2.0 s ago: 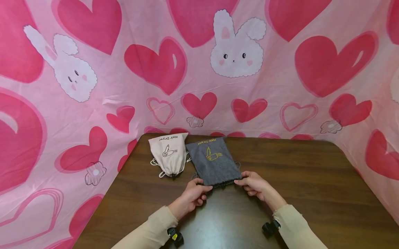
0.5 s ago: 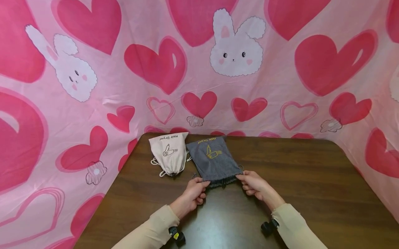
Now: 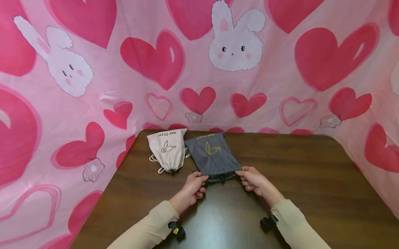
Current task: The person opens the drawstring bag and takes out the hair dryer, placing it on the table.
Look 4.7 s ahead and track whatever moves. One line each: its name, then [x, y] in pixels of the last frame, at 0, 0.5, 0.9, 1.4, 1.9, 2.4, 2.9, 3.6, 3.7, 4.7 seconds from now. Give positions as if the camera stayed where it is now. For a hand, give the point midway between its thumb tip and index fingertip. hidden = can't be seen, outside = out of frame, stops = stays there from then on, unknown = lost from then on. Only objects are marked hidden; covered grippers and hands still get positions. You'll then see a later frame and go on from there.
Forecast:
left hand: [206, 177] [206, 177] [205, 177] [204, 178] [203, 179] [197, 180] [195, 180] [195, 181] [195, 182] [205, 186]

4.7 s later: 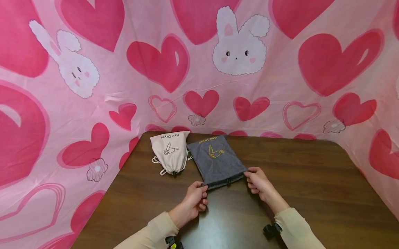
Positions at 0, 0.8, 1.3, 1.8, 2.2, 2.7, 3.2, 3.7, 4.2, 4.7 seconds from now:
left hand: [207, 188] [220, 189] [196, 143] [200, 138] [201, 143] stops
right hand: [248, 173] [253, 175] [252, 180] [247, 183] [244, 185] [242, 184] [242, 184] [243, 184] [247, 188] [247, 191]

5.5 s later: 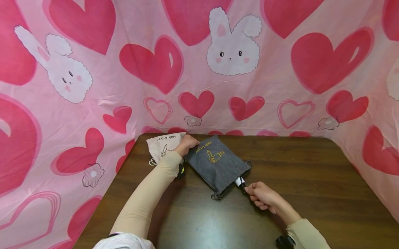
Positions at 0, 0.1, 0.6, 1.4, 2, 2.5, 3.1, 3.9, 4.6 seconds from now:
right hand: [248, 194] [248, 194] [248, 195] [242, 187] [241, 188] [240, 185] stops

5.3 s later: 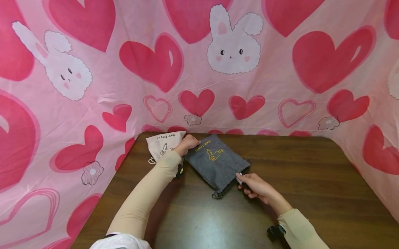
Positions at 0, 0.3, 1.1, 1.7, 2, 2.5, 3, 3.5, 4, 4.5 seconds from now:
right hand: [238, 181] [240, 182] [240, 181] [242, 181] [242, 181] [244, 181] stops

